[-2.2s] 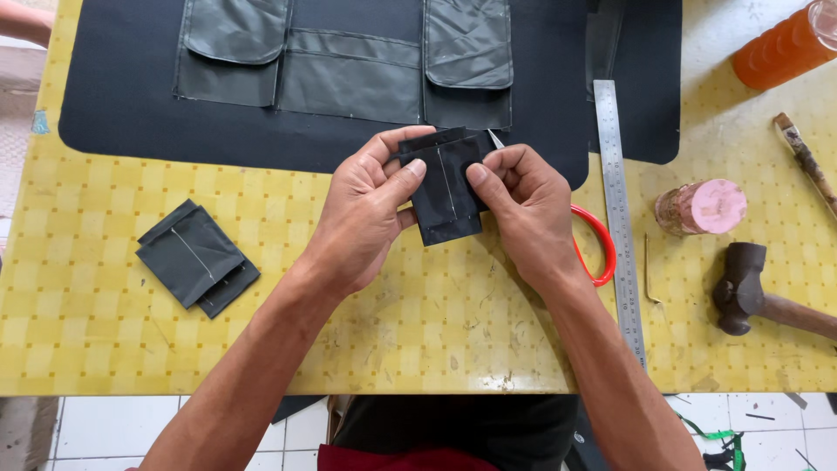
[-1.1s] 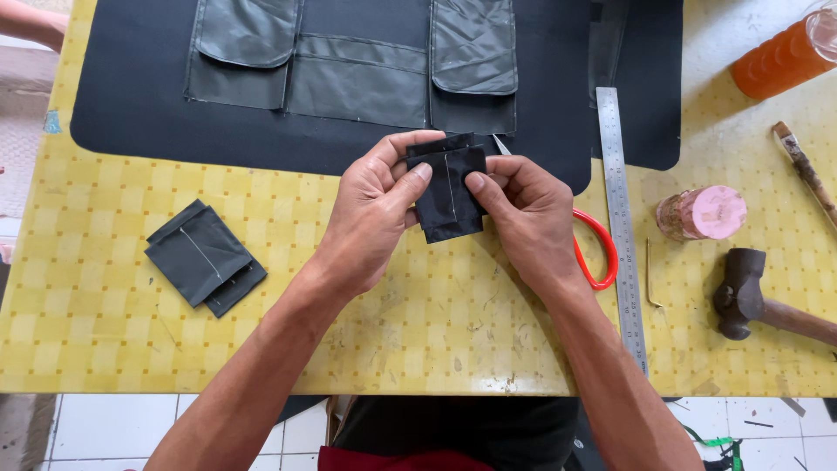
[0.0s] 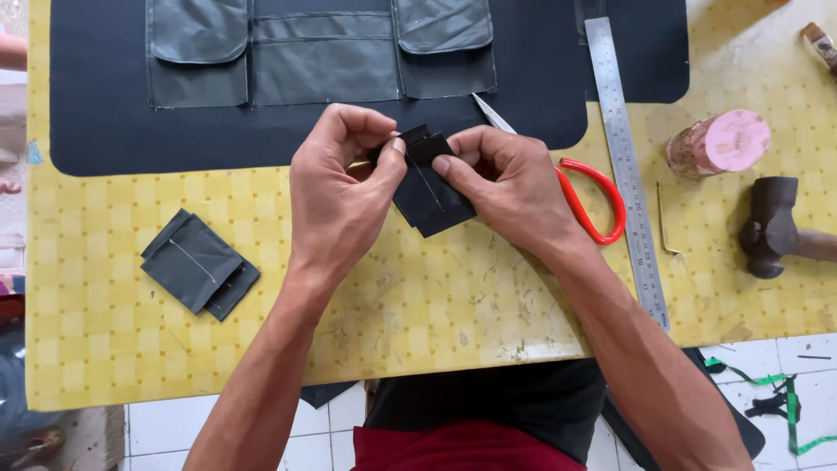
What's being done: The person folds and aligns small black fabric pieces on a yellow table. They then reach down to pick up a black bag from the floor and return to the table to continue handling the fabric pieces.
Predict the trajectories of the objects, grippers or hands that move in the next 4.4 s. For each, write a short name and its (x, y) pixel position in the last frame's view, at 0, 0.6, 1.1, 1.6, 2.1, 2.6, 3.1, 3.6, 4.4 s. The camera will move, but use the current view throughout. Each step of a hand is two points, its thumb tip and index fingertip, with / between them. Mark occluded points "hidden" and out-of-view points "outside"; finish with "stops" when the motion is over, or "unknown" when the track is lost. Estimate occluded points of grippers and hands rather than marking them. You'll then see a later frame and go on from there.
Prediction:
small black fabric pocket piece with white line: (428, 183) (426, 185) (425, 169) (424, 170) (415, 161) (408, 156) (420, 154) (426, 158) (430, 162)
left hand: (395, 153)/(393, 135) (395, 158)/(375, 140) (409, 162)/(395, 116) (410, 157)/(400, 130) (403, 151)/(390, 129) (397, 147)/(382, 128) (407, 151)/(394, 133) (415, 154)/(402, 136) (423, 161)/(411, 144)
right hand: (444, 174)/(447, 168) (440, 176)/(441, 171) (442, 161)/(446, 159) (443, 156)/(456, 169) (435, 167)/(448, 155) (434, 164)/(444, 160) (459, 149)/(456, 142) (462, 151)/(458, 153) (454, 148)/(458, 144)

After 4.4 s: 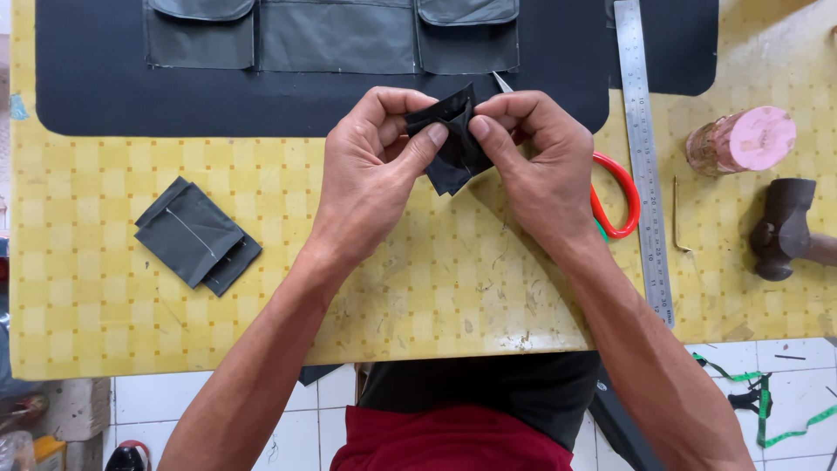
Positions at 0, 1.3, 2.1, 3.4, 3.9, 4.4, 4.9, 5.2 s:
left hand: (445, 138)/(434, 120) (447, 141)/(436, 119) (446, 141)/(434, 121) (442, 138)/(435, 114) (427, 123)/(433, 101) (412, 123)/(414, 82) (418, 127)/(422, 90) (423, 130)/(425, 94)
right hand: (476, 127)/(481, 123) (476, 130)/(493, 101) (474, 131)/(492, 102) (474, 132)/(492, 103) (467, 140)/(485, 96) (484, 127)/(488, 98) (485, 124)/(493, 94) (482, 124)/(497, 100)

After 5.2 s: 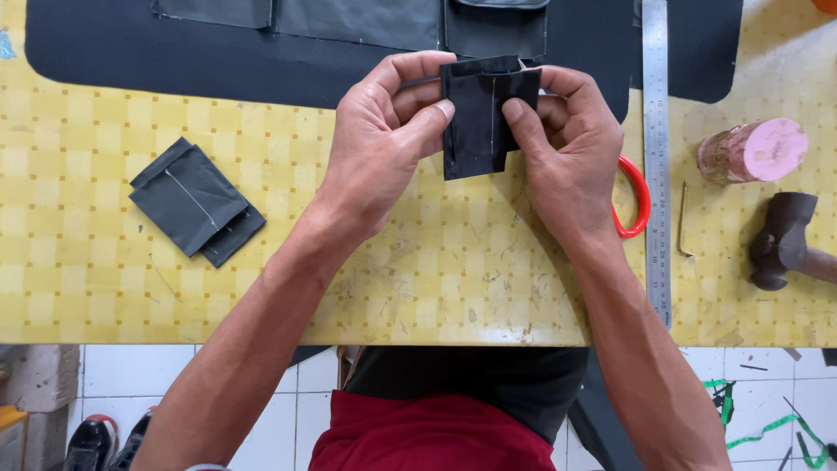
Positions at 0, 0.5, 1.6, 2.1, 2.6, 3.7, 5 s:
small black fabric pocket piece with white line: (485, 115) (480, 116) (472, 113) (469, 119) (463, 120) (452, 112) (659, 161)
left hand: (451, 111)/(458, 72) (453, 112)/(444, 63) (458, 100)/(443, 59) (453, 97)/(443, 69) (446, 90)/(438, 75) (438, 84)/(425, 47) (193, 211)/(166, 191)
right hand: (511, 110)/(528, 86) (520, 107)/(522, 91) (507, 112)/(524, 107) (503, 112)/(522, 110) (493, 122)/(520, 105) (481, 129)/(502, 89) (683, 190)/(685, 175)

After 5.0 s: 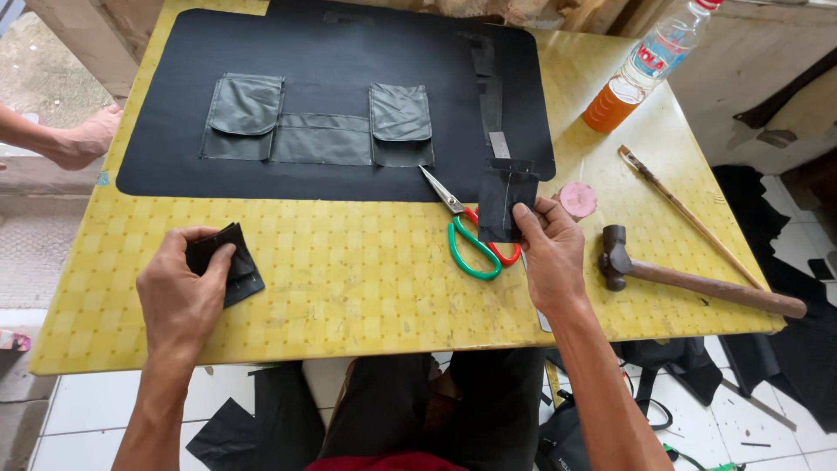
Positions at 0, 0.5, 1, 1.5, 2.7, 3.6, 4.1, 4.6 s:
small black fabric pocket piece with white line: (505, 201) (472, 241) (457, 249) (458, 238) (444, 245) stops
small black fabric pocket piece with white line: (230, 266) (402, 237) (422, 269) (422, 275) (422, 289) stops
left hand: (230, 255)/(216, 243) (406, 229)/(380, 187) (423, 238)/(446, 223) (430, 232)/(442, 243) (431, 236)/(440, 241) (431, 236)/(441, 245) stops
right hand: (521, 215)/(522, 208) (484, 251)/(489, 244) (468, 268)/(479, 249) (481, 253)/(479, 252) (460, 258)/(464, 266) (459, 259)/(478, 252) (459, 260)/(479, 250) (455, 265)/(477, 250)

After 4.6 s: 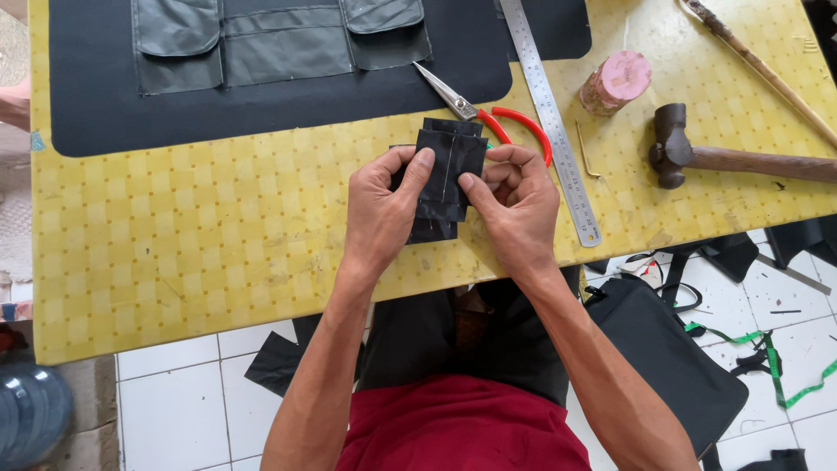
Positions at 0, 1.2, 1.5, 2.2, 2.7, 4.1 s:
small black fabric pocket piece with white line: (450, 166) (449, 166) (452, 166) (441, 179) (421, 189) (381, 158)
small black fabric pocket piece with white line: (432, 228) (434, 227) (436, 224) (351, 201) (337, 211) (325, 215)
left hand: (433, 156)/(447, 168) (434, 162)/(447, 161) (438, 162)/(450, 161) (336, 195)/(332, 145) (318, 202)/(314, 178) (334, 266)/(302, 224)
right hand: (467, 185)/(493, 162) (468, 187)/(496, 158) (471, 185)/(495, 158) (465, 194)/(484, 165) (441, 200)/(445, 177) (351, 206)/(350, 186)

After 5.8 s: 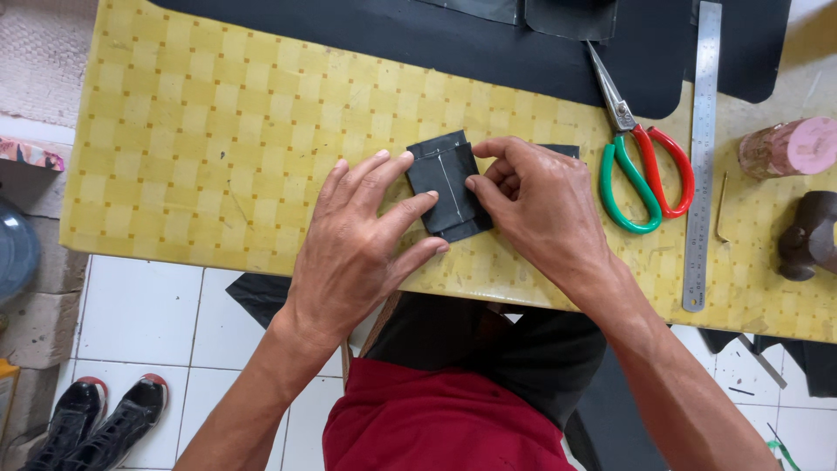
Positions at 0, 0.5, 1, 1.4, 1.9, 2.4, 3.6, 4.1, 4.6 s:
left hand: (446, 249)/(431, 206) (444, 250)/(432, 206) (443, 247)/(431, 204) (443, 246)/(431, 205) (447, 222)/(430, 210) (447, 226)/(449, 193) (434, 226)/(430, 194) (435, 226)/(433, 203) (427, 220)/(437, 209)
right hand: (474, 187)/(477, 163) (475, 190)/(475, 166) (474, 187)/(477, 160) (474, 208)/(460, 184) (474, 209)/(462, 185) (480, 204)/(471, 187) (482, 211)/(473, 184) stops

